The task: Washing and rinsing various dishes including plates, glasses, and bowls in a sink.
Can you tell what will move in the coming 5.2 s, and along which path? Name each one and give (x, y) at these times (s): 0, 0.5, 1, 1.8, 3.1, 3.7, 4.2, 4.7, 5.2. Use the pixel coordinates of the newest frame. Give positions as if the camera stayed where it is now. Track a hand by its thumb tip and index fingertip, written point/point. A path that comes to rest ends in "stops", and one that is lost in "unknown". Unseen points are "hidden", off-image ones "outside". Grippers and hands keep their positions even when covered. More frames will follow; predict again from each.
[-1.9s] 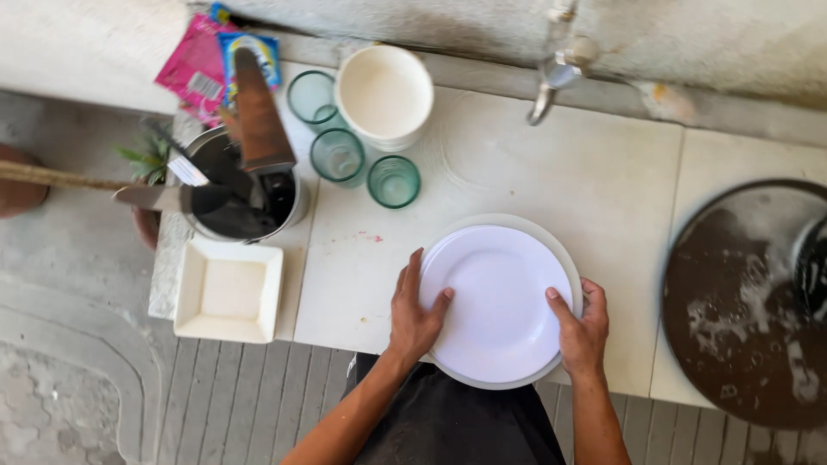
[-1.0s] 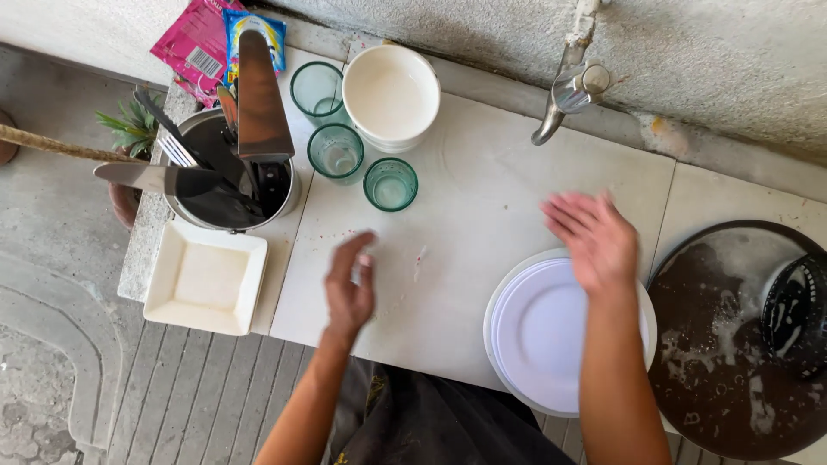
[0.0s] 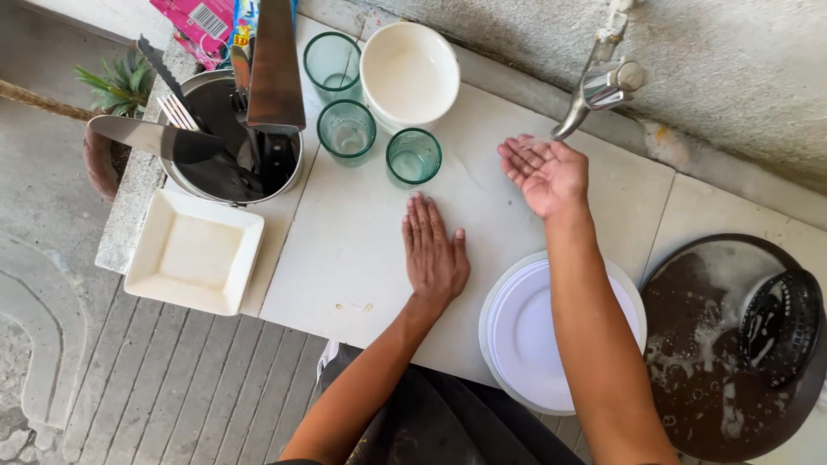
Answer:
green drinking glass: (413, 158) (404, 167) (532, 139) (427, 240) (533, 170) (537, 180) (497, 254) (525, 148) (525, 138)
left hand: (459, 232)/(427, 202) (404, 242)/(403, 220) (317, 256)/(297, 228) (304, 274)/(268, 251) (437, 186)/(396, 158) (447, 356)/(475, 326) (496, 201)/(498, 168) (321, 276)/(272, 253) (321, 277)/(274, 254)
right hand: (553, 137)/(521, 140) (374, 204)/(415, 136) (498, 158)/(549, 114) (434, 275)/(428, 198) (506, 179)/(548, 126) (513, 212)/(543, 143) (491, 284)/(495, 231) (501, 166)/(547, 114) (499, 160)/(551, 109)

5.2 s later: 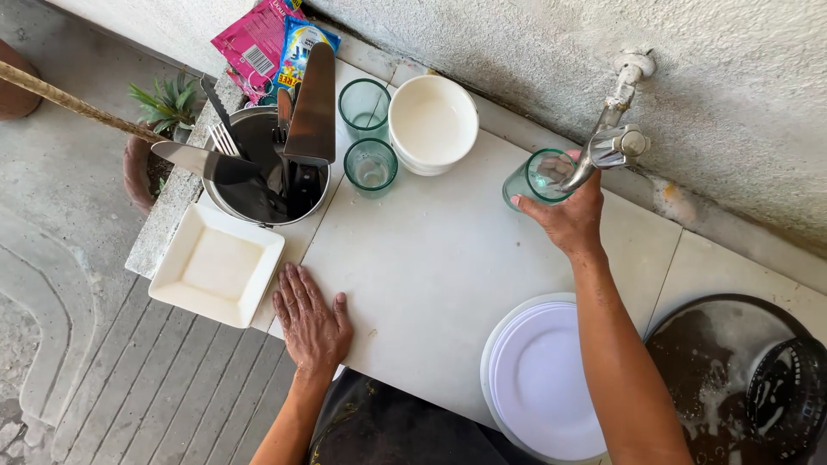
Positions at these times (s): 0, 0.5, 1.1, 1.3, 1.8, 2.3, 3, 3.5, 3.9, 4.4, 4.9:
green drinking glass: (541, 180) (465, 254) (410, 260) (478, 212) (529, 186) (482, 222) (501, 230) (516, 226) (554, 209) (488, 222) (388, 241)
left hand: (339, 294)/(297, 268) (356, 284)/(355, 278) (329, 250)/(334, 249) (321, 287)/(302, 269) (458, 230)/(450, 203) (387, 268)/(374, 241) (465, 190)/(488, 200) (497, 184)/(532, 211) (554, 157)/(543, 177) (506, 238)/(474, 192) (412, 260)/(377, 209)
right hand: (515, 198)/(566, 156) (462, 291)/(466, 229) (397, 256)/(401, 224) (464, 224)/(494, 185) (505, 205)/(552, 163) (465, 251)/(484, 192) (500, 219)/(514, 199) (525, 181)/(526, 209) (583, 182)/(552, 203) (509, 212)/(490, 207) (417, 213)/(402, 234)

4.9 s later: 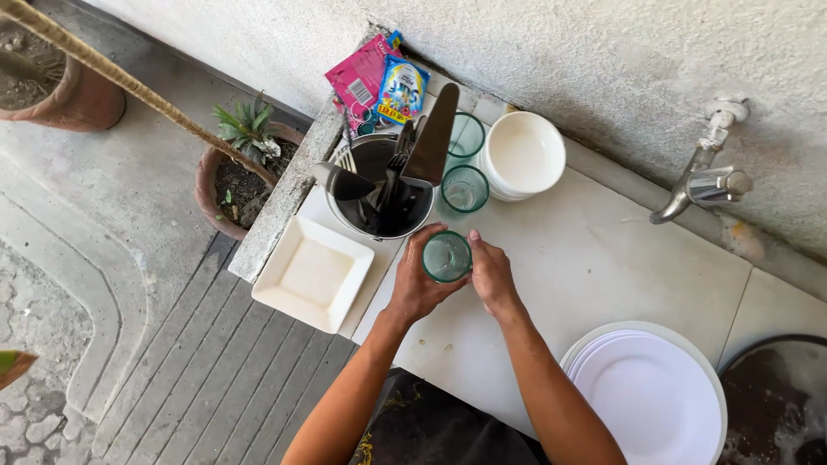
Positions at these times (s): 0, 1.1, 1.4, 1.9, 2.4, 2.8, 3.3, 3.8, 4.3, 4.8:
green drinking glass: (446, 257) (500, 242) (441, 239) (423, 233) stops
small white bowl: (525, 152) (525, 152) (525, 152) (525, 152) (553, 167) (608, 222) (586, 215) (608, 231) (576, 231) (541, 219)
square cream dish: (314, 273) (314, 273) (299, 264) (307, 271) (293, 271) stops
left hand: (471, 278)/(442, 226) (269, 266)/(250, 253) (274, 274)/(261, 264) (274, 286)/(258, 286) (416, 270)/(409, 259) (585, 202)/(580, 191) (564, 189)/(567, 181) (593, 189)/(597, 211) (549, 186)/(560, 198) (482, 245)/(485, 243)
right hand: (475, 232)/(456, 251) (481, 250)/(520, 216) (413, 253)/(453, 216) (524, 175)/(547, 181) (570, 186)/(566, 201) (607, 252)/(619, 250) (573, 260)/(566, 216) (617, 236)/(617, 220) (583, 235)/(599, 229) (552, 220)/(557, 207)

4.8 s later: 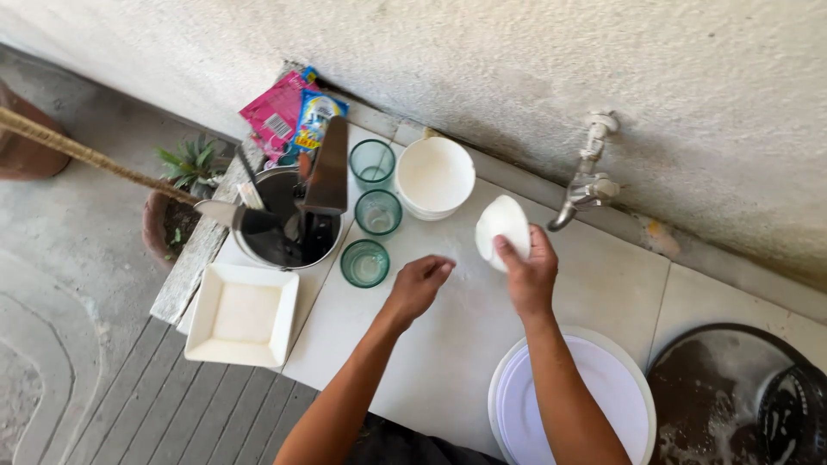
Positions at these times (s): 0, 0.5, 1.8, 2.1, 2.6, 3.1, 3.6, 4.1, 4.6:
small white bowl: (503, 232) (451, 163) stops
square cream dish: (244, 314) (260, 298) (490, 282) (522, 229) (531, 218) (577, 247) (532, 224) (566, 239) (594, 253)
left hand: (448, 263)/(453, 260) (241, 311)/(230, 305) (465, 302)/(459, 294) (503, 233)/(500, 218) (509, 214)/(509, 205) (561, 206)/(557, 218) (538, 203)/(534, 190) (547, 222)/(535, 200) (578, 208)/(602, 230)
right hand: (510, 234)/(515, 220) (423, 197)/(415, 184) (523, 280)/(535, 273) (529, 250)/(560, 214) (544, 255)/(568, 218) (623, 260)/(656, 238) (552, 202)/(572, 192) (610, 241)/(617, 223) (635, 299)/(640, 273)

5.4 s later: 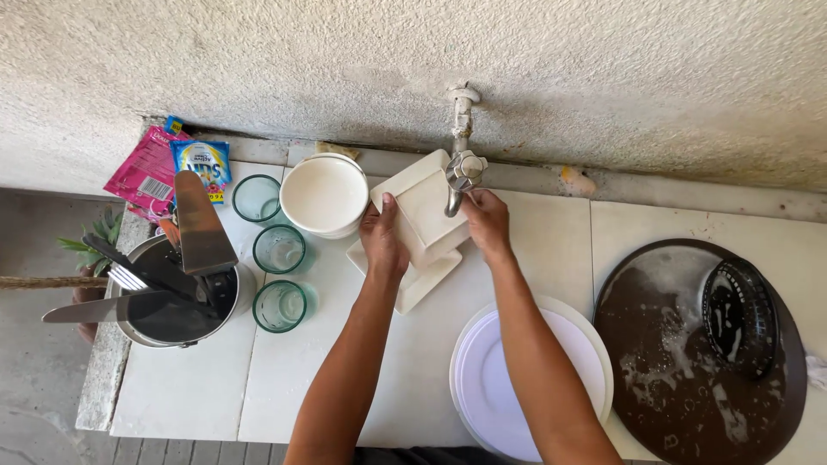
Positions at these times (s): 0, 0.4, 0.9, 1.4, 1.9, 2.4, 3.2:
square cream dish: (426, 207) (476, 198) (482, 213) (431, 228) (428, 273) (422, 346) (188, 407)
left hand: (386, 195)/(390, 189) (452, 221)/(445, 204) (445, 244)/(444, 209) (404, 229)/(420, 235) (381, 265)/(389, 265) (390, 387)/(390, 374) (171, 443)/(145, 420)
right hand: (459, 195)/(462, 201) (505, 202)/(506, 211) (515, 219)/(515, 222) (426, 230)/(424, 199) (468, 221)/(473, 245) (461, 320)/(455, 291) (394, 307)/(389, 319)

